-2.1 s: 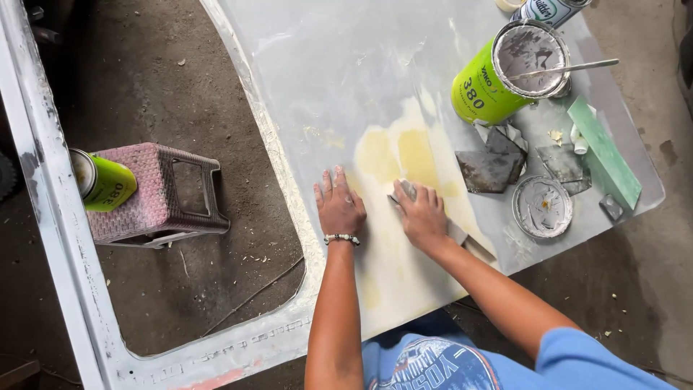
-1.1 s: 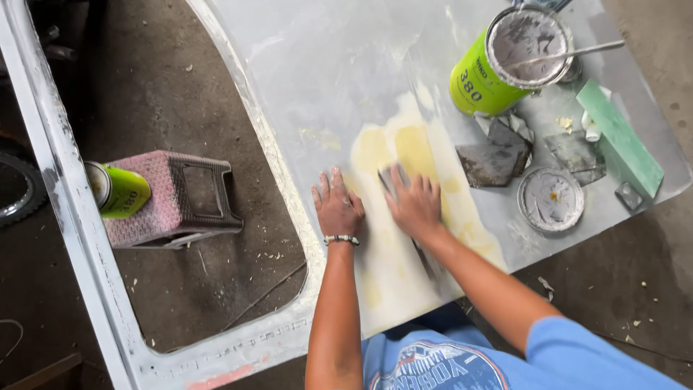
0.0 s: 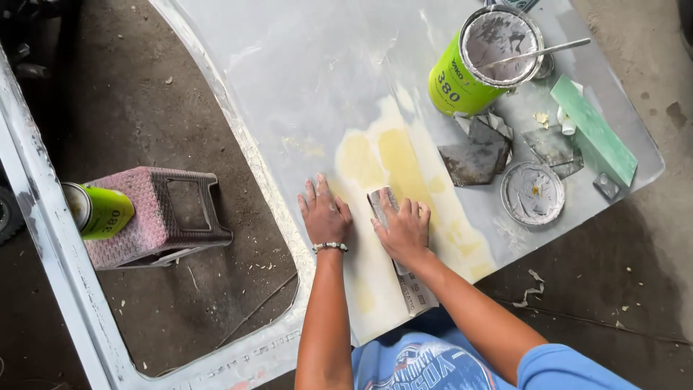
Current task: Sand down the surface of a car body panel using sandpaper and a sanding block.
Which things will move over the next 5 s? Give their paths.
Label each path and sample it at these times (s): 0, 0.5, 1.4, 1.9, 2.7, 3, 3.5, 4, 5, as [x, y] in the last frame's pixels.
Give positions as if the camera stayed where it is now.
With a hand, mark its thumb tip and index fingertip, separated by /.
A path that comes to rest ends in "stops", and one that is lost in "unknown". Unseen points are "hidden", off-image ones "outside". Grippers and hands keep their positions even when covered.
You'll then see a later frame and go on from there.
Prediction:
long sanding block wrapped in sandpaper: [400, 251] [394, 219] [396, 245] [390, 227] [373, 193] [377, 160] [442, 287] [466, 292] [482, 293]
left hand: [337, 200]/[321, 176] [336, 197]/[319, 174] [338, 201]/[326, 178] [348, 200]/[339, 175] [340, 199]/[329, 172] [339, 194]/[329, 170] [366, 201]/[351, 174] [435, 259]/[432, 226] [425, 252]/[414, 226]
right hand: [372, 217]/[383, 183] [369, 190]/[380, 157] [368, 214]/[379, 182] [365, 192]/[376, 159] [349, 160]/[355, 128] [356, 131]/[367, 99] [418, 256]/[430, 226] [453, 255]/[475, 229] [451, 259]/[455, 231]

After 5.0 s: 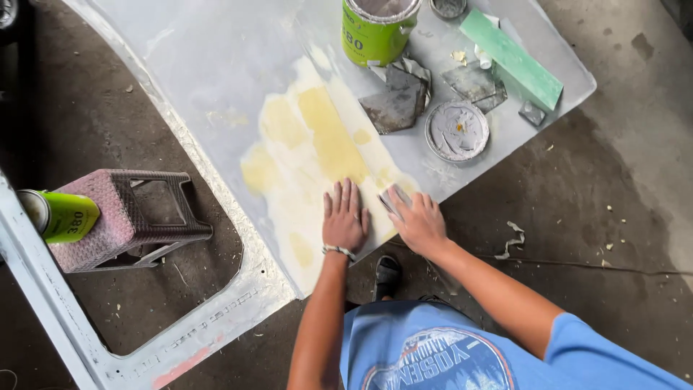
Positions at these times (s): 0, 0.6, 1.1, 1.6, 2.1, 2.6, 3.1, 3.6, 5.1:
long sanding block wrapped in sandpaper: [422, 239] [422, 230] [425, 266] [412, 261] [415, 263] [388, 280] [405, 268] [388, 280] [358, 295]
left hand: [366, 207]/[352, 183] [367, 212]/[352, 185] [363, 212]/[358, 187] [348, 232]/[348, 203] [349, 232]/[352, 205] [336, 228]/[347, 204] [316, 235]/[321, 214] [318, 233]/[316, 208] [286, 283]/[286, 242]
right hand: [391, 210]/[391, 182] [404, 188]/[408, 163] [393, 244]/[391, 215] [395, 229]/[408, 203] [394, 231]/[407, 205] [364, 255]/[369, 225] [387, 233]/[396, 206] [372, 241]/[388, 213] [341, 259]/[352, 235]

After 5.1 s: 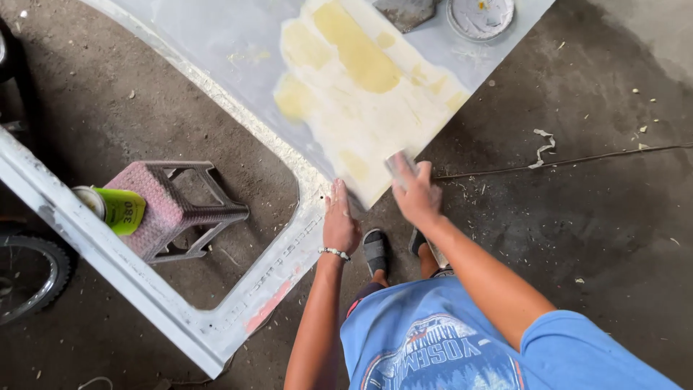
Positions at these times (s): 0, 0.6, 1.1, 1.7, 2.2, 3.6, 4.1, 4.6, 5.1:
long sanding block wrapped in sandpaper: [421, 210] [408, 230] [425, 200] [487, 136] [487, 130] [481, 144] stops
left hand: [347, 222]/[338, 181] [354, 225]/[346, 190] [388, 213]/[368, 183] [421, 172]/[413, 138] [430, 144]/[420, 109] [429, 140]/[419, 108] [430, 141]/[421, 107] [430, 143]/[421, 110] [431, 144]/[421, 113]
right hand: [395, 183]/[400, 154] [374, 210]/[370, 179] [396, 179]/[392, 150] [453, 111]/[457, 84] [450, 120]/[448, 89] [452, 125]/[453, 95] [451, 127]/[455, 97] [453, 121]/[449, 92] [449, 128]/[445, 97]

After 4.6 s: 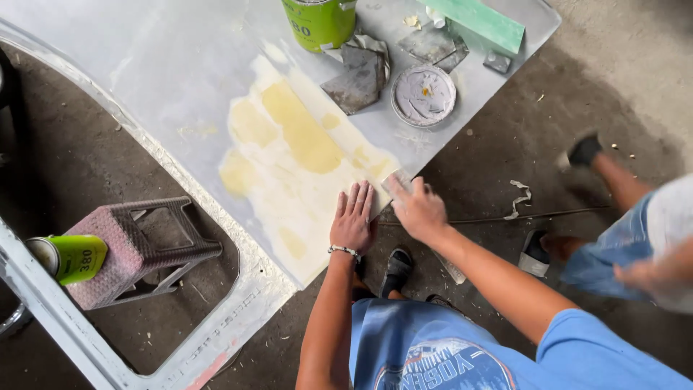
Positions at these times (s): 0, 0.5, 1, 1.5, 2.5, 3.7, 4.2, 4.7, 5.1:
long sanding block wrapped in sandpaper: [427, 226] [426, 229] [432, 222] [433, 222] [436, 208] [414, 207] [407, 193] [404, 189] [393, 192]
left hand: [377, 216]/[369, 185] [379, 217]/[369, 187] [379, 219]/[370, 187] [379, 220]/[371, 187] [381, 223]/[375, 190] [360, 204]/[341, 173] stops
right hand: [402, 196]/[400, 168] [397, 202]/[395, 172] [393, 200]/[397, 172] [396, 199]/[398, 173] [394, 188]/[395, 162] [383, 181]/[380, 158] [375, 172]/[371, 149] [371, 168]/[368, 145] [365, 170]/[362, 146]

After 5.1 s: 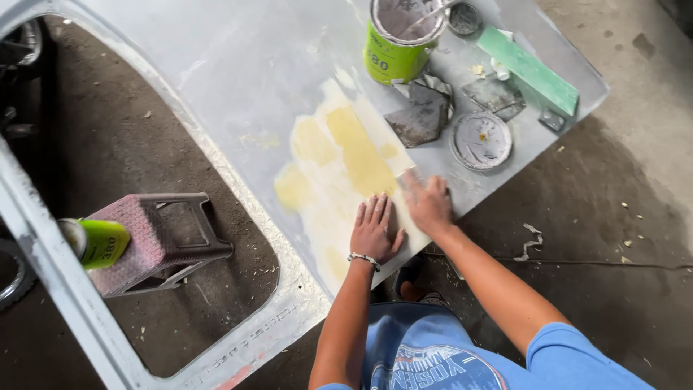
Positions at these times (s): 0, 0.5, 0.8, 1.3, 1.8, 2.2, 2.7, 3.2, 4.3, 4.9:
long sanding block wrapped in sandpaper: [434, 222] [440, 226] [438, 222] [447, 219] [452, 210] [445, 215] [452, 217] [446, 229] [458, 223] [465, 244]
right hand: [407, 196]/[407, 173] [414, 197]/[413, 173] [414, 192]/[413, 168] [418, 192]/[418, 167] [417, 191]/[417, 167] [416, 188]/[414, 165] [416, 197]/[416, 173] [417, 204]/[417, 181] [427, 197]/[428, 174] [437, 214]/[438, 191]

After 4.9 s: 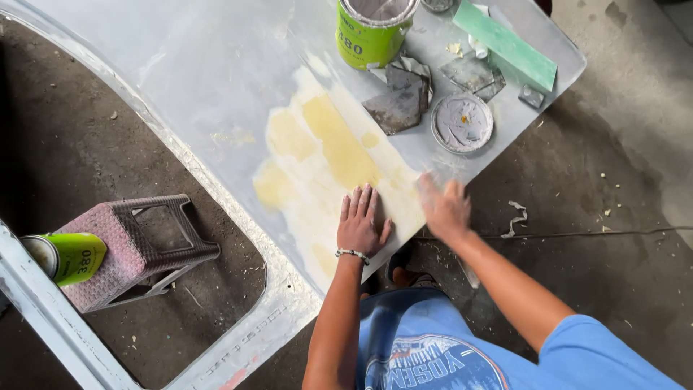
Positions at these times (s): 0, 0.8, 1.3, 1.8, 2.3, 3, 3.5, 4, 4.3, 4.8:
long sanding block wrapped in sandpaper: [449, 230] [459, 224] [453, 223] [422, 197] [411, 171] [413, 173] [413, 171] [417, 175] [408, 184] [414, 178]
left hand: [389, 221]/[373, 189] [388, 219]/[372, 188] [388, 219]/[372, 188] [388, 216]/[372, 185] [359, 185]/[341, 156] stops
right hand: [421, 202]/[420, 178] [423, 200]/[421, 178] [418, 196]/[416, 174] [389, 174]/[386, 151] [380, 156]/[376, 129] [380, 156]/[377, 131] [381, 153]/[376, 128] [385, 158]/[382, 135] stops

